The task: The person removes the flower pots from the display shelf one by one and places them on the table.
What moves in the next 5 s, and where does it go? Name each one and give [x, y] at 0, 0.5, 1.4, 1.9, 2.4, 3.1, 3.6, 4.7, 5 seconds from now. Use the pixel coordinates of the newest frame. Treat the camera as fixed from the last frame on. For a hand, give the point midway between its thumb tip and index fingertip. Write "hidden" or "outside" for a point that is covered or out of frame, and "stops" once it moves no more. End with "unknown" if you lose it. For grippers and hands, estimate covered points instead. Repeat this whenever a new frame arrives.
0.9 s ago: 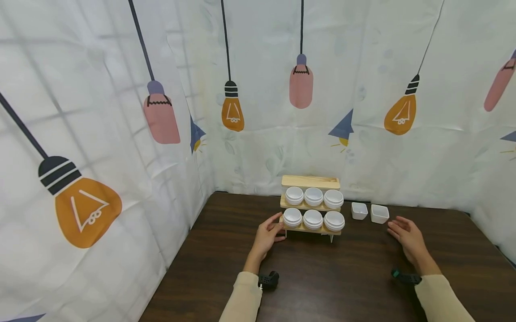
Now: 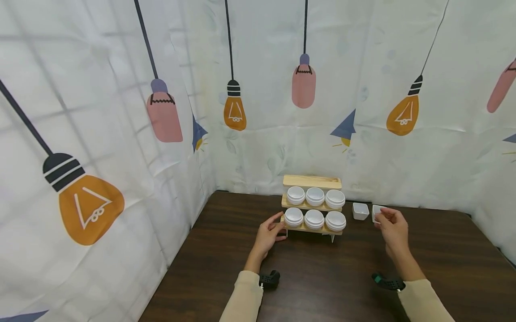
right hand: [374, 213] [353, 202] [333, 196] [330, 198] [329, 198] [330, 198] [330, 198] [336, 199] [337, 200]

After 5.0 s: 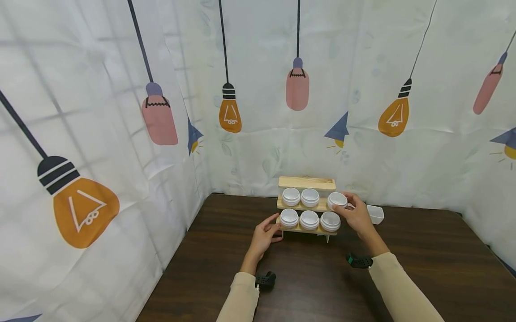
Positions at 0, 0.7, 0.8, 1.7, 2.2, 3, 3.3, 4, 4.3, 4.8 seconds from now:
round white flower pot: [337, 201] [339, 202] [340, 202] [345, 203] [349, 207] [354, 216] [355, 219] [357, 222] stops
right hand: [331, 200] [332, 200] [334, 200] [338, 202] [343, 207] [350, 215] [350, 219] [352, 223] stops

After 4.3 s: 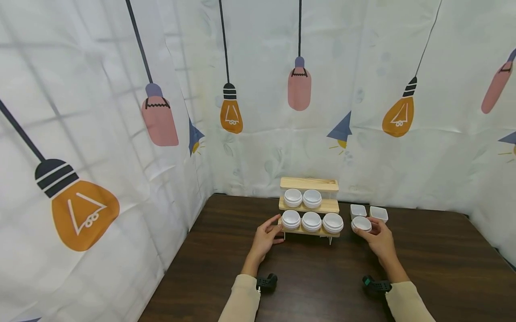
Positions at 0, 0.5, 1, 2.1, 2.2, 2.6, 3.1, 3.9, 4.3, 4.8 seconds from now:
right hand: [356, 226] [357, 227] [355, 226] [355, 226] [355, 226] [356, 225] [356, 226] [366, 221] [352, 211] [334, 202]

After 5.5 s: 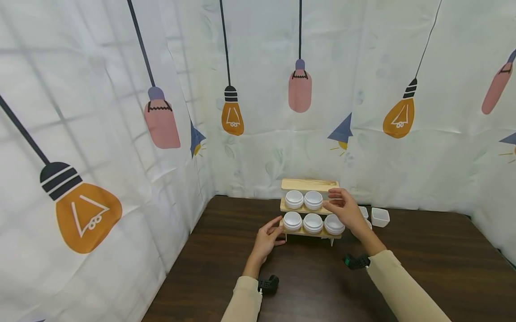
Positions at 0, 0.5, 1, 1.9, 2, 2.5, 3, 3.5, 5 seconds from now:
round white flower pot: [313, 200] [313, 200] [313, 200] [313, 201] [313, 201] [314, 201] [314, 201] [315, 201] [326, 199]
right hand: [320, 198] [314, 198] [310, 199] [307, 200] [307, 200] [308, 200] [308, 200] [308, 201] [321, 199]

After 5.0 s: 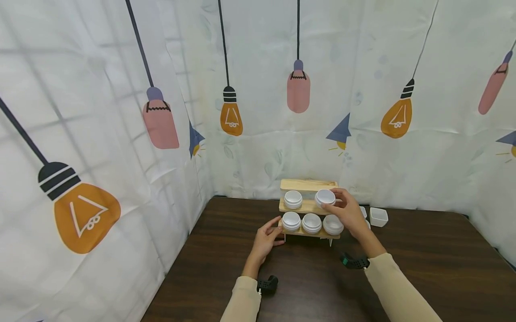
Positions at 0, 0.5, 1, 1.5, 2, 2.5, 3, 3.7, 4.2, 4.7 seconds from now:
round white flower pot: [325, 199] [334, 202] [341, 205] [349, 209] [355, 211] [357, 211] [358, 212] [367, 214] [373, 216] [378, 218]
right hand: [319, 199] [329, 202] [335, 206] [344, 210] [351, 211] [352, 211] [354, 213] [363, 214] [369, 216] [376, 219]

